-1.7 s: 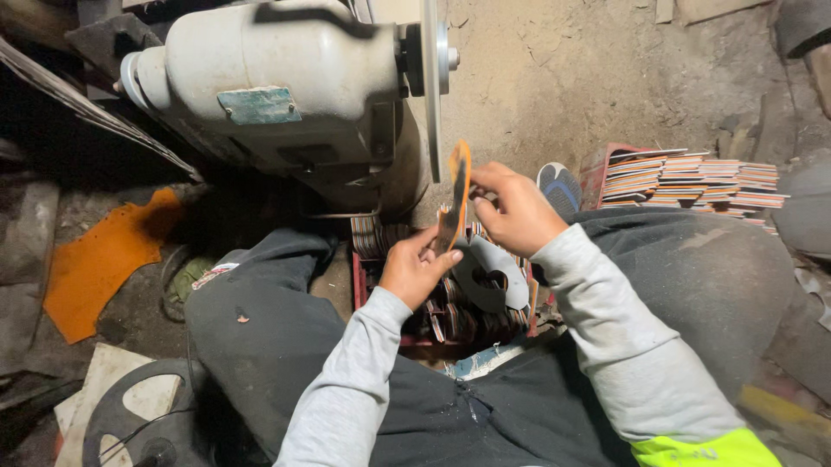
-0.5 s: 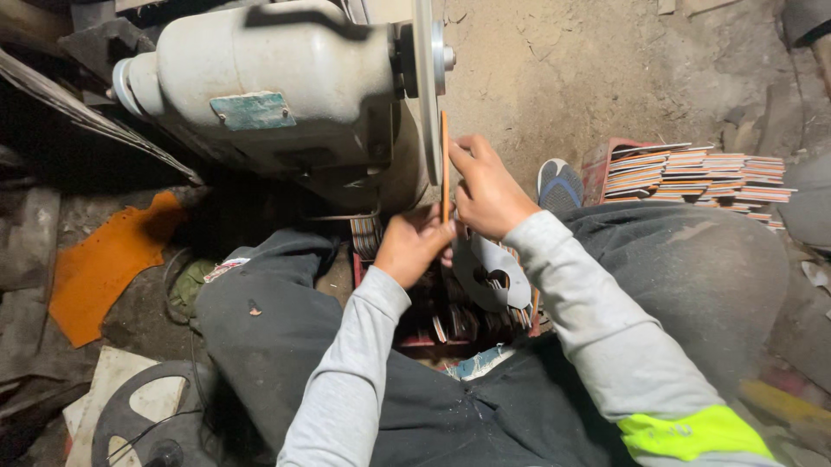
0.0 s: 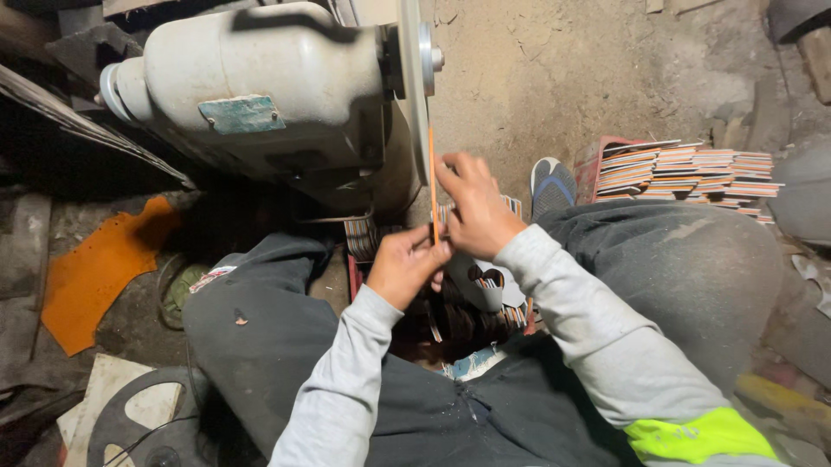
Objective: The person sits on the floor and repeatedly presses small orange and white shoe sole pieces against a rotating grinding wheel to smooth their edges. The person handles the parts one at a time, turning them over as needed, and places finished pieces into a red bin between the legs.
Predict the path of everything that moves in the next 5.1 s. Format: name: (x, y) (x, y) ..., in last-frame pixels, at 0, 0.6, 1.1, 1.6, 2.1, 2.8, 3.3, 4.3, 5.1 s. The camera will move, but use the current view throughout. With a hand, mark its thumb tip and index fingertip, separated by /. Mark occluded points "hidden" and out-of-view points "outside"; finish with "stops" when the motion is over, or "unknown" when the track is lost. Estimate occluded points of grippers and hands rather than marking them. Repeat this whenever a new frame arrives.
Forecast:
orange curved sole piece: (434, 185) (464, 235) (433, 165) (433, 183) (440, 180) (452, 222) (462, 205) (449, 200) (436, 220)
left hand: (447, 250)/(451, 234) (460, 294)/(432, 219) (464, 221)/(450, 196) (464, 244)/(452, 217) (469, 240)/(452, 204) (464, 275)/(426, 228) (469, 264)/(446, 223) (456, 261)/(439, 223) (450, 281)/(439, 246)
right hand: (458, 210)/(431, 159) (493, 230)/(486, 202) (464, 174)/(435, 139) (469, 199)/(436, 164) (463, 185)/(442, 166) (470, 223)/(452, 206) (464, 184)/(467, 179) (478, 203)/(454, 181) (470, 226)/(443, 208)

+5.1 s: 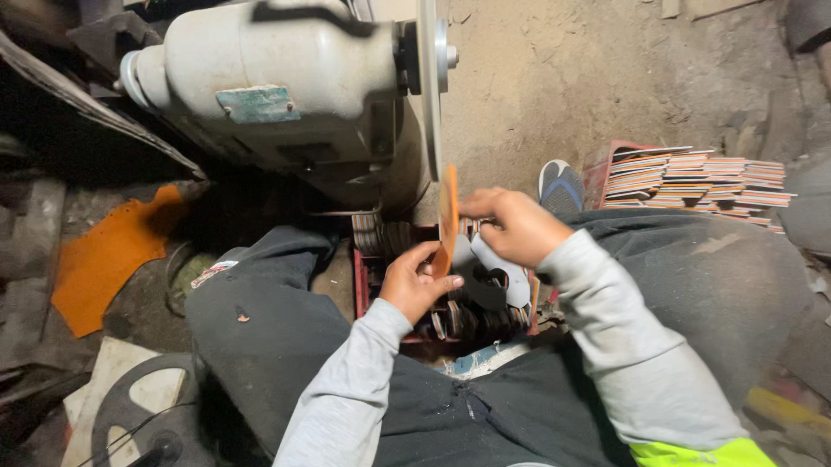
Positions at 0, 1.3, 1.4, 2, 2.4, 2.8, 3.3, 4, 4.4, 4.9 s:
orange curved sole piece: (449, 218) (455, 161) (451, 159) (465, 241) (474, 222) (454, 159) (448, 195) (450, 178) (459, 209) (450, 167)
left hand: (461, 280)/(451, 245) (469, 222)/(467, 203) (464, 207)/(467, 196) (513, 301)/(491, 273) (480, 266)/(452, 215) (466, 210)/(467, 196) (464, 246)/(467, 234) (460, 233)/(465, 218) (471, 263)/(460, 233) (459, 228)/(463, 211)
right hand: (484, 226)/(458, 206) (478, 181)/(462, 149) (477, 170)/(457, 136) (490, 257)/(475, 217) (501, 200)/(495, 183) (489, 169)/(456, 135) (488, 203)/(453, 180) (486, 187)/(452, 158) (489, 217)/(468, 196) (485, 183)/(452, 152)

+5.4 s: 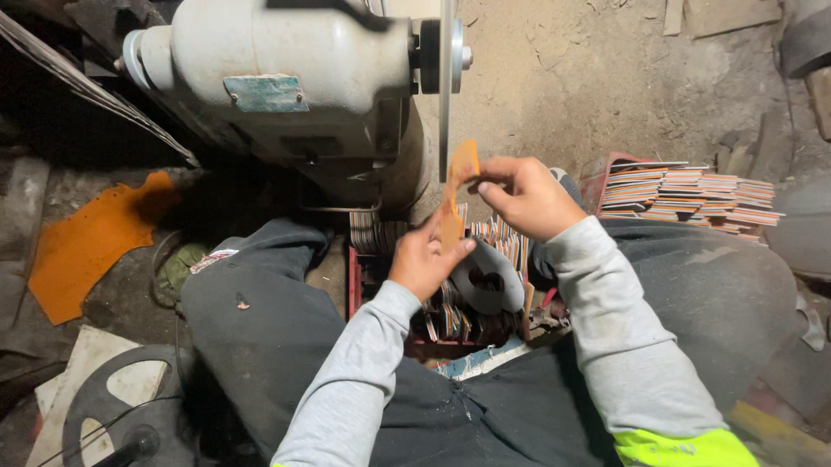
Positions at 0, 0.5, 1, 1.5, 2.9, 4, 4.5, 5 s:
orange curved sole piece: (453, 192) (445, 194) (454, 197) (451, 219) (499, 267) stops
white curved sole piece: (469, 291) (469, 291) (469, 291) (469, 291) (465, 270) (482, 235) (452, 155) (458, 216)
left hand: (472, 242)/(456, 205) (456, 230)/(461, 219) (470, 248)/(452, 208) (464, 269)/(443, 231) (468, 293)/(468, 291) (470, 290)/(473, 270) (459, 214)/(455, 200) (446, 270)/(429, 233)
right hand: (483, 188)/(467, 177) (479, 186)/(448, 160) (481, 198)/(467, 188) (488, 228)/(470, 217) (518, 275)/(519, 269) (499, 215)/(497, 186) (477, 167)/(455, 126) (494, 220)/(468, 199)

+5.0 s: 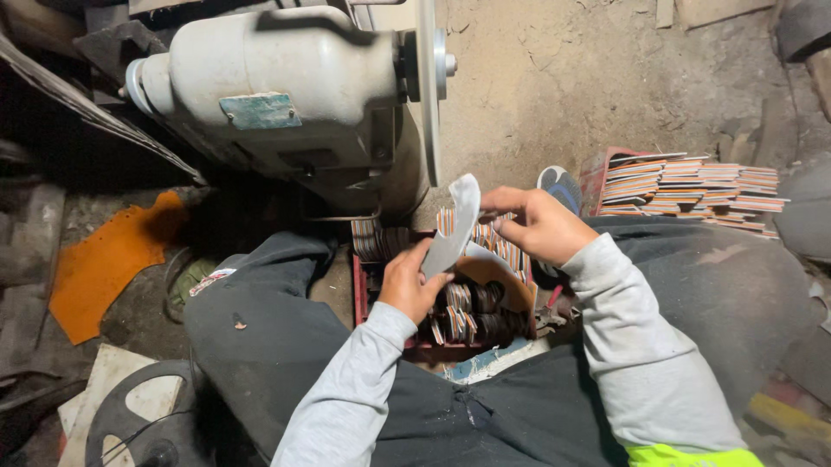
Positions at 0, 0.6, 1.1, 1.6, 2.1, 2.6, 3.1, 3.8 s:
white curved sole piece: (458, 226) (443, 189) (441, 198) (446, 169) (442, 203) (446, 177) (455, 226) (465, 223)
left hand: (450, 278)/(432, 241) (456, 249)/(453, 227) (460, 259)/(455, 229) (454, 221)/(455, 207) (460, 266)/(455, 242) (458, 235)/(459, 216) (473, 284)/(459, 265) (480, 280)/(451, 221)
right hand: (494, 228)/(468, 208) (474, 196)/(450, 167) (478, 207)/(450, 181) (469, 177)/(449, 142) (476, 214)/(450, 185) (469, 190)/(451, 157) (473, 247)/(456, 214) (490, 189)/(486, 175)

